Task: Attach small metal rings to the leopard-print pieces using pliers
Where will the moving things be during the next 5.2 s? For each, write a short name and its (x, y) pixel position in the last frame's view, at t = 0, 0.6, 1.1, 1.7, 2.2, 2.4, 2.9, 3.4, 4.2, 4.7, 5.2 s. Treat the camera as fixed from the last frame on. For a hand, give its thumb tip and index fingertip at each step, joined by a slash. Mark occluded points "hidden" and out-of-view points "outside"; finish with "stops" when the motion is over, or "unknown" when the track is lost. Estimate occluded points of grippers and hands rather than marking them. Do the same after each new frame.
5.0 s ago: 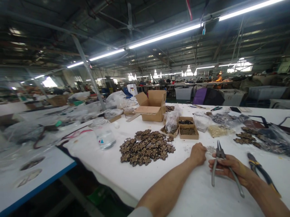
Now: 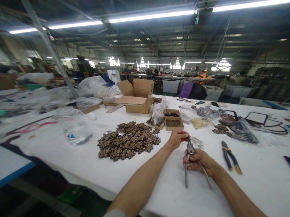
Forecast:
grey-handled needle-nose pliers: (191, 150) (191, 150) (191, 150) (190, 150) (212, 138) (210, 139) (208, 139) (208, 139) (210, 138) (198, 143) (192, 147)
left hand: (189, 135)/(188, 134) (189, 134)/(189, 134) (189, 134)/(188, 135) (190, 134)/(188, 135) (212, 159)/(201, 142) (213, 165)/(198, 142) (209, 165)/(198, 144) (209, 164)/(198, 145) (214, 163)/(201, 141) (190, 133)/(190, 134) (189, 132)/(190, 134)
right hand: (191, 159)/(186, 153) (191, 157)/(186, 152) (190, 157)/(186, 152) (190, 157)/(186, 154) (206, 137)/(204, 140) (205, 139)/(204, 140) (200, 140)/(201, 140) (200, 140)/(201, 140) (203, 139)/(202, 139) (196, 147)/(192, 146) (190, 152)/(187, 151)

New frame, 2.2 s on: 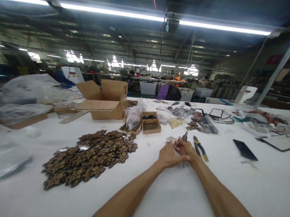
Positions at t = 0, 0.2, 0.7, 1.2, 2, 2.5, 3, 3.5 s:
grey-handled needle-nose pliers: (184, 139) (183, 140) (182, 141) (182, 141) (183, 139) (172, 147) (167, 152) (185, 141)
left hand: (186, 160)/(176, 144) (187, 165)/(174, 145) (184, 166)/(173, 147) (184, 165)/(174, 148) (187, 162)/(176, 144) (166, 137)/(166, 138) (165, 137)/(166, 138) (186, 165)/(175, 146)
right hand: (179, 139)/(178, 142) (178, 141)/(178, 143) (175, 143)/(176, 143) (175, 143)/(176, 143) (177, 141)/(176, 141) (170, 152)/(167, 151) (165, 158)/(163, 157) (178, 141)/(178, 141)

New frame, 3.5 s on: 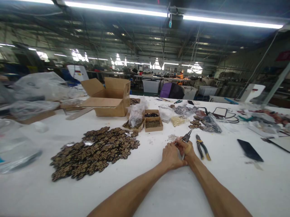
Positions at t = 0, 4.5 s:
grey-handled needle-nose pliers: (186, 139) (167, 146)
left hand: (187, 163)/(176, 144) (171, 169)/(159, 157)
right hand: (179, 139)/(180, 139) (158, 145)/(158, 147)

